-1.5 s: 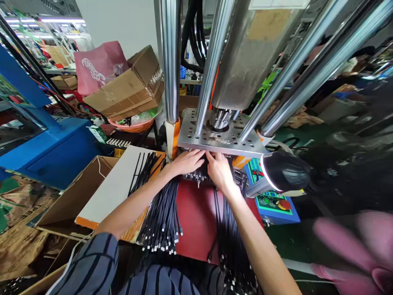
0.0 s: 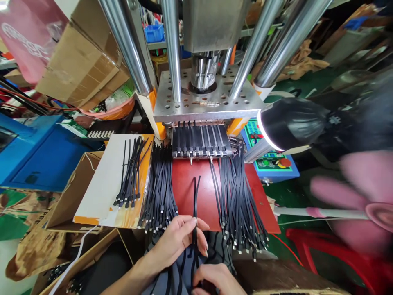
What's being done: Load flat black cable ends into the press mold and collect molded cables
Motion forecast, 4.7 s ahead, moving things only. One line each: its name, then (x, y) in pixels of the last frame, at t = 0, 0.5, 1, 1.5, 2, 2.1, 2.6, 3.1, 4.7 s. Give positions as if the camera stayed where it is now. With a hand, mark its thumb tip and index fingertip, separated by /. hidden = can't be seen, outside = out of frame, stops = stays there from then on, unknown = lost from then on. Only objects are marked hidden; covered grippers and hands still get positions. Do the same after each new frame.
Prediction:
pair of flat black cables: (195, 225) (202, 215) (201, 213) (197, 207) (212, 179) (212, 157) (206, 141) stops
left hand: (198, 218)/(209, 232) (197, 215)/(201, 205) (204, 196)/(207, 198) (206, 194)/(205, 196) (206, 135)/(201, 142) (203, 128)/(201, 133) (203, 158)/(208, 152) (211, 161)/(213, 148) (206, 127)/(209, 123)

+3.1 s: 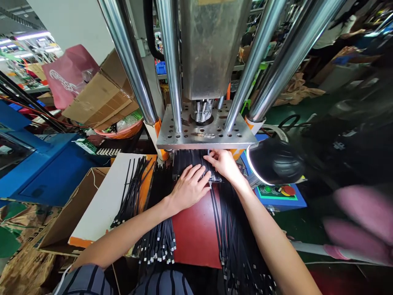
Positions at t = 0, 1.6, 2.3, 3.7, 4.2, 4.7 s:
pair of flat black cables: hidden hidden (173, 237) (206, 256) (203, 246) (207, 245)
left hand: (209, 187)/(210, 174) (203, 154)/(207, 150) outside/(187, 291) (207, 270)/outside (207, 233)/(209, 235) (213, 232)/(214, 233)
right hand: (205, 156)/(207, 160) (211, 153)/(205, 145) (181, 241)/(181, 241) (210, 259)/(204, 254) (201, 247)/(205, 261) (206, 243)/(201, 245)

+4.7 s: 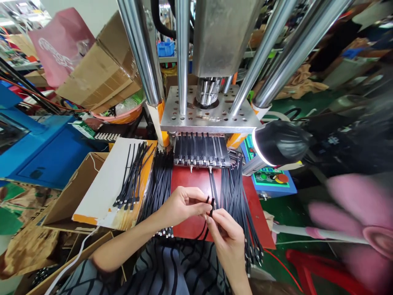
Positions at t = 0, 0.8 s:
pair of flat black cables: (208, 218) (220, 150)
left hand: (216, 206)/(215, 208) (211, 141)/(212, 140)
right hand: (206, 218)/(201, 219) (224, 150)/(235, 158)

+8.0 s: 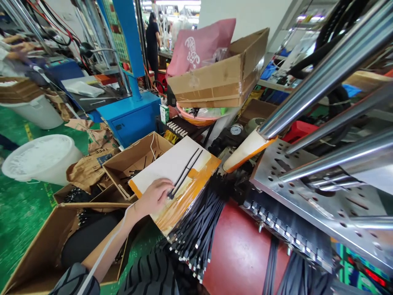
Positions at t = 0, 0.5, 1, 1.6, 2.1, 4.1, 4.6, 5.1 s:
left hand: (167, 190)/(175, 190) (166, 193)/(173, 192) (167, 193)/(171, 189) (167, 193)/(170, 188) (169, 194)/(171, 188) (167, 194)/(170, 188) (169, 194)/(170, 187) (174, 208)/(177, 204)

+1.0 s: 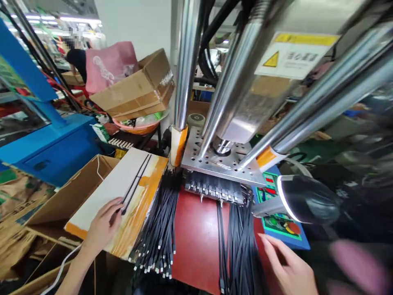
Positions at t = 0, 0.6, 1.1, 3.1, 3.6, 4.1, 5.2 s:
left hand: (122, 210)/(126, 204) (121, 210)/(125, 203) (123, 210)/(125, 203) (122, 212)/(125, 204) (123, 211)/(125, 202) (125, 221)/(127, 216) outside
right hand: (270, 250)/(268, 245) (241, 201)/(236, 195) (249, 191)/(244, 196) (248, 189)/(246, 201) (238, 182)/(232, 179) (219, 165)/(216, 166) outside

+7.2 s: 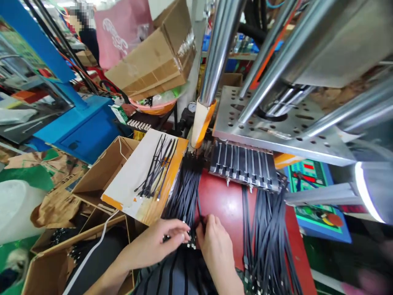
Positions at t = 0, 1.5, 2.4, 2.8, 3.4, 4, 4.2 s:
pair of flat black cables: (199, 209) (239, 233) (238, 226) (224, 207) (222, 161) stops
left hand: (184, 237)/(191, 233) (241, 230)/(241, 214) (256, 206)/(250, 210) (244, 173)/(239, 177) (214, 167)/(222, 163) (219, 183)/(226, 168) (221, 185)/(226, 169)
right hand: (206, 223)/(204, 225) (234, 230)/(231, 243) (236, 220)/(231, 222) (213, 227)/(219, 240) (222, 149)/(230, 160) (224, 147)/(228, 154) (229, 148)/(230, 153)

